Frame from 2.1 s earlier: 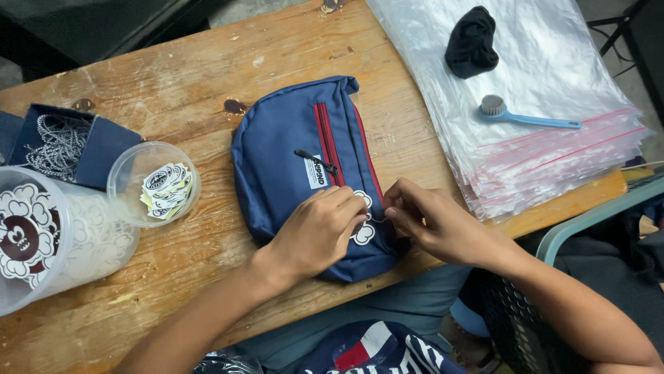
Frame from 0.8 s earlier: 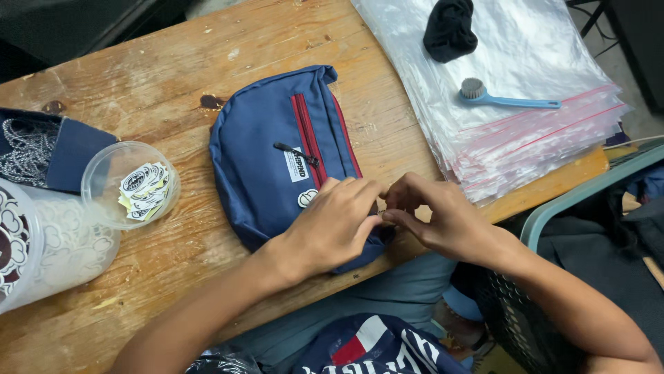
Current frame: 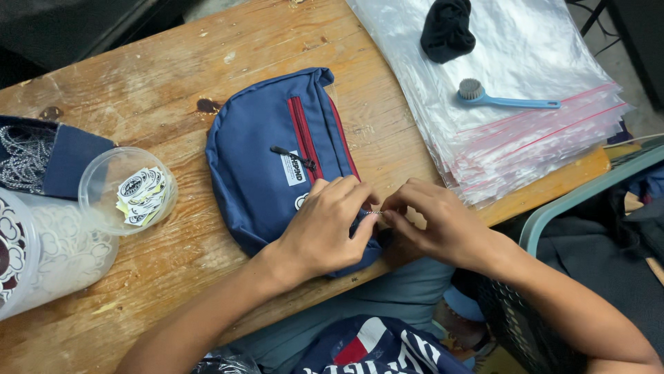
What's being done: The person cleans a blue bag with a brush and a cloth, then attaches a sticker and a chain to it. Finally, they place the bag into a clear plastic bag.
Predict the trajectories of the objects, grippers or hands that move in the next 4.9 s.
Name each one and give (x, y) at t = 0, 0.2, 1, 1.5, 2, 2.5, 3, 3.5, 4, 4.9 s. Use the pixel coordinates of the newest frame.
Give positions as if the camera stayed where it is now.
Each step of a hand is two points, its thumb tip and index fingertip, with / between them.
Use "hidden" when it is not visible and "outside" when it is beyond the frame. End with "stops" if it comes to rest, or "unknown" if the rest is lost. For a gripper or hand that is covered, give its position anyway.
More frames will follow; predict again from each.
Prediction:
right hand: (387, 215)/(386, 216) (384, 218)/(388, 212) (394, 217)/(392, 220) (391, 210)/(392, 214) (385, 210)/(389, 210) (384, 206)/(390, 208) (377, 203)/(387, 206) (390, 223)/(407, 212) (393, 224)/(394, 220) (407, 214)/(402, 216)

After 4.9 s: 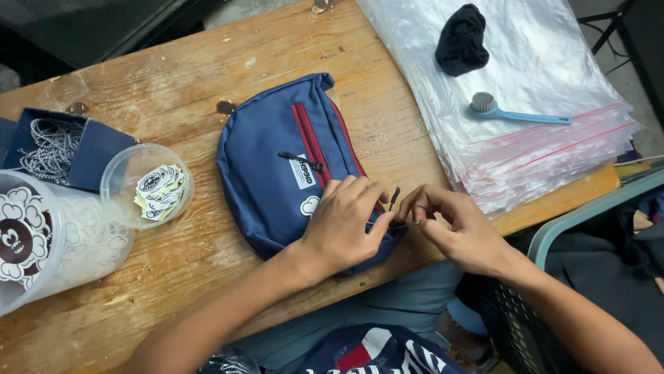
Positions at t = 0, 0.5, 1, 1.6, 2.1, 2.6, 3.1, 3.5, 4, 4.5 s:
skull-and-crossbones tag with chain: (313, 210) (344, 225) (354, 222) (357, 225) (356, 223) (355, 224) (354, 226) stops
left hand: (389, 216)/(386, 205) (350, 213)/(352, 209) (368, 210)/(368, 205) (375, 208)/(371, 205) (376, 208)/(378, 208) (376, 209)/(377, 210) (370, 209)/(372, 211) (371, 212)/(371, 212) (372, 216)/(372, 210) (369, 209)/(372, 211)
right hand: (417, 222)/(412, 224) (398, 220)/(391, 213) (387, 210)/(380, 197) (384, 212)/(389, 190) (386, 207)/(391, 183) (382, 213)/(383, 190) (381, 213)/(377, 200) (381, 209)/(375, 204) (378, 207)/(381, 206) (378, 208)/(381, 209)

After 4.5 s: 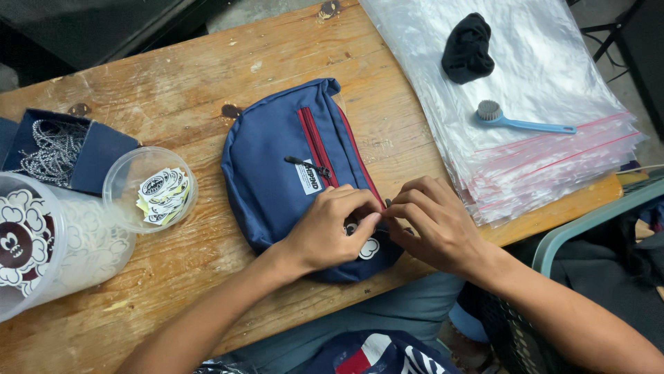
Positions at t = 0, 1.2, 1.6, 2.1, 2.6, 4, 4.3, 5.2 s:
skull-and-crossbones tag with chain: (360, 236) (372, 240) (376, 238) (373, 240) (373, 240) (378, 243) (378, 241) (375, 235)
right hand: (385, 214)/(388, 215) (389, 215)/(390, 219) (395, 211)/(396, 222) (393, 216)/(391, 220) (390, 212)/(390, 222) (397, 211)/(397, 213) (393, 211)/(392, 208) (393, 210)/(394, 201)

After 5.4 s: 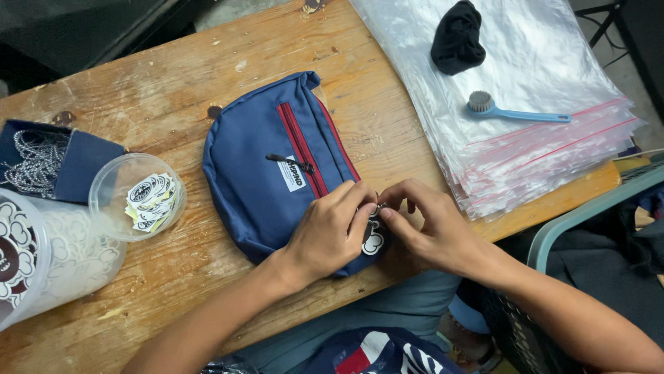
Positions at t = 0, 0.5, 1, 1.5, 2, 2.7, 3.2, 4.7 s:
blue pouch with red zippers: (284, 173) (284, 173) (284, 173) (284, 173) (296, 187) outside (646, 349) (577, 302)
skull-and-crossbones tag with chain: (367, 233) (368, 232) (327, 222) (318, 223) (277, 234) (608, 270) (583, 293) (565, 291)
left hand: (372, 203)/(372, 205) (371, 206)/(373, 210) (365, 265)/(365, 255) (349, 293)/(355, 246) (264, 297)/(266, 290) (611, 259)/(625, 261) (620, 255)/(626, 255) (457, 128)/(467, 126)
right hand: (382, 213)/(381, 202) (384, 214)/(381, 214) (346, 239)/(344, 205) (290, 155)/(299, 136) (338, 116)/(364, 107) outside outside (541, 115)/(546, 110)

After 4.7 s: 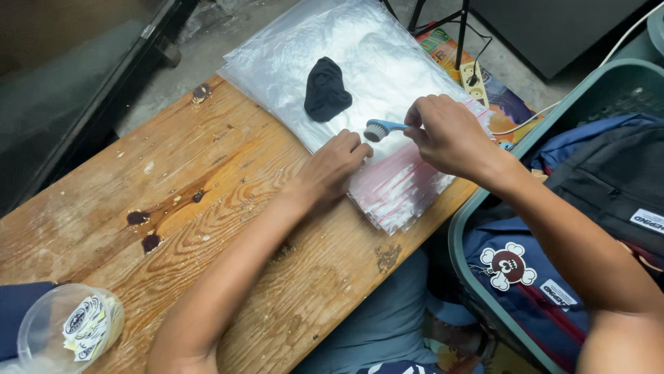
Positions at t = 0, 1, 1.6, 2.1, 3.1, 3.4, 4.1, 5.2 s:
black cloth: (326, 90) (195, 215) (202, 236) (217, 284) (214, 322) (199, 137) (233, 142) (264, 281)
clear plastic zip bag: (363, 109) (242, 205) (215, 225) stops
left hand: (358, 159)/(363, 156) (229, 290)/(229, 306) (164, 268)/(156, 232) (216, 322)/(156, 259) (229, 337)/(175, 286) (228, 335)/(178, 280) (232, 331)/(189, 281) (229, 328)/(201, 288)
right hand: (411, 132)/(414, 126) (321, 172)/(323, 150) (192, 277)/(186, 269) (216, 298)/(193, 292) (215, 322)/(201, 320) (198, 135)/(177, 127) (220, 155)/(203, 139) (276, 293)/(252, 276)

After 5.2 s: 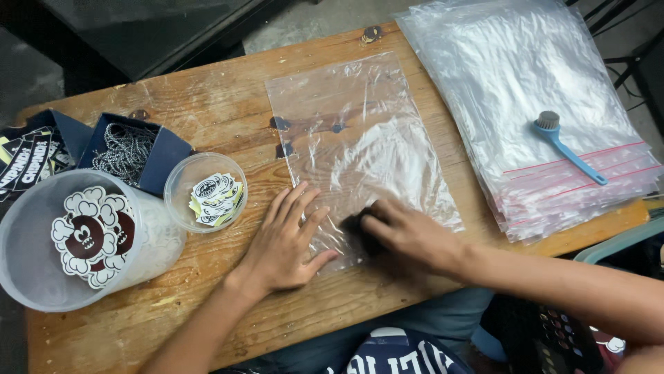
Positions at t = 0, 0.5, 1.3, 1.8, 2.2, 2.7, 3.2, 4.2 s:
black cloth: (363, 231) (387, 234) (335, 243) (274, 83) (401, 129) (483, 192) (452, 120) (322, 227)
clear plastic zip bag: (361, 161) (361, 161) (361, 161) (361, 161) (359, 172) (385, 141) (359, 177) (362, 173)
left hand: (337, 256)/(328, 210) (336, 254)/(327, 208) (314, 239)/(308, 184) (324, 247)/(322, 209) (334, 239)/(331, 238) (260, 88)/(279, 103) (300, 218)/(315, 184) (325, 253)/(303, 180)
right hand: (376, 246)/(365, 221) (402, 239)/(391, 227) (345, 241)/(321, 240) (280, 68)/(277, 71) (400, 116)/(385, 116) (472, 190)/(475, 205) (447, 122)/(450, 118) (340, 235)/(322, 229)

